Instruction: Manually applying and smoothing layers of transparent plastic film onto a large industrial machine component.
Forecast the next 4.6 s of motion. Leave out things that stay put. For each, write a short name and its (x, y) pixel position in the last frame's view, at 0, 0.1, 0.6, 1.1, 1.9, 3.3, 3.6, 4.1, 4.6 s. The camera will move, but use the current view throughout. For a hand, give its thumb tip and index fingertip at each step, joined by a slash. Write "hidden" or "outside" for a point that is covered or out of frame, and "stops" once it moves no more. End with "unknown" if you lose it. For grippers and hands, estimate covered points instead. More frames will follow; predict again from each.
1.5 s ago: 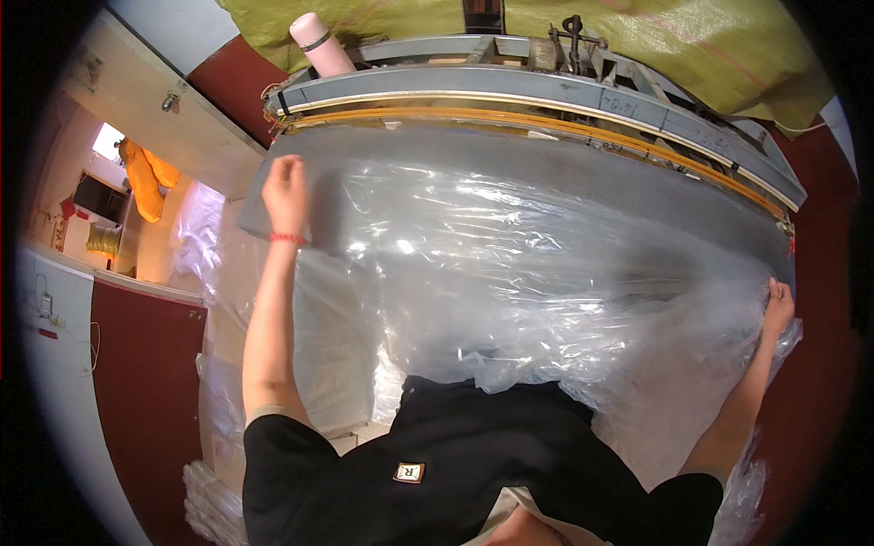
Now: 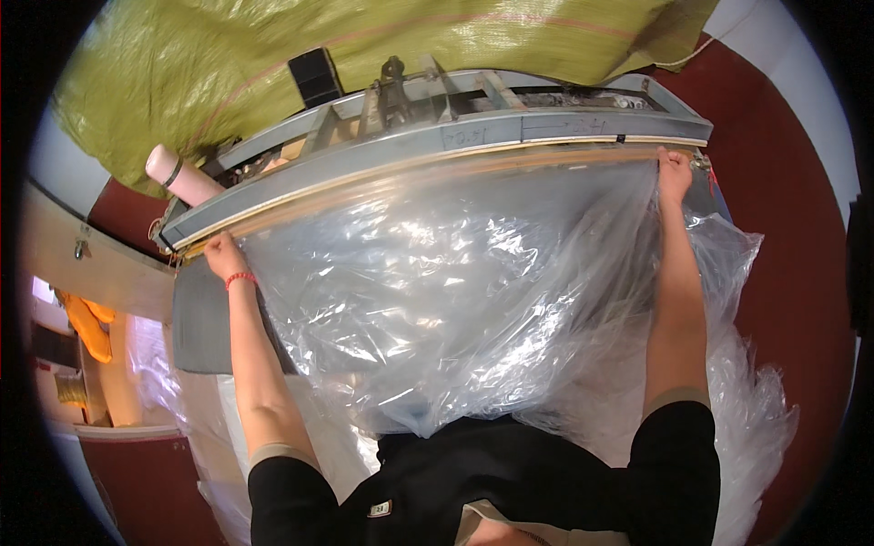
transparent plastic film sheet: (457, 293) (453, 282) (462, 291) (463, 329) hidden hidden hidden hidden hidden
transparent plastic film sheet: hidden hidden hidden hidden hidden (290, 448) (293, 435) (236, 473) (295, 448)
left hand: (221, 233)/(229, 240) (218, 240)/(227, 249) (219, 245)/(218, 247) (197, 298)/(194, 295) (202, 384)/(201, 382) (254, 446)/(245, 443) (242, 423)/(240, 418) (155, 454)/(155, 449) (211, 380)/(200, 383)
right hand: (663, 147)/(665, 155) (664, 147)/(667, 153) (681, 184)/(686, 186) (559, 368)/(567, 347) (727, 342)/(729, 332) (508, 237)/(511, 228) (506, 237)/(509, 229) (448, 270)/(444, 259) (506, 404)/(493, 393)

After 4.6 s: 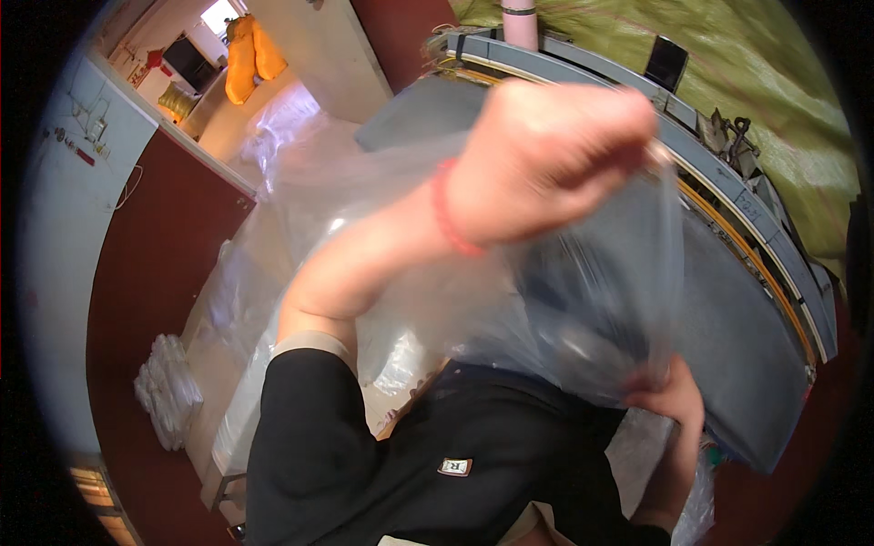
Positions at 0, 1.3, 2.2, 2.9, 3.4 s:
transparent plastic film sheet: (498, 280) (598, 272) (655, 294) (566, 242) (579, 236)
left hand: (637, 161)/(640, 153) (440, 88)/(431, 78) (445, 107)/(441, 90) (395, 146)/(392, 118) (267, 372)/(263, 377)
right hand: (637, 398)/(637, 383) (774, 437)/(770, 442) (764, 388)/(779, 379) (780, 365)/(791, 360) (799, 311)/(811, 304)

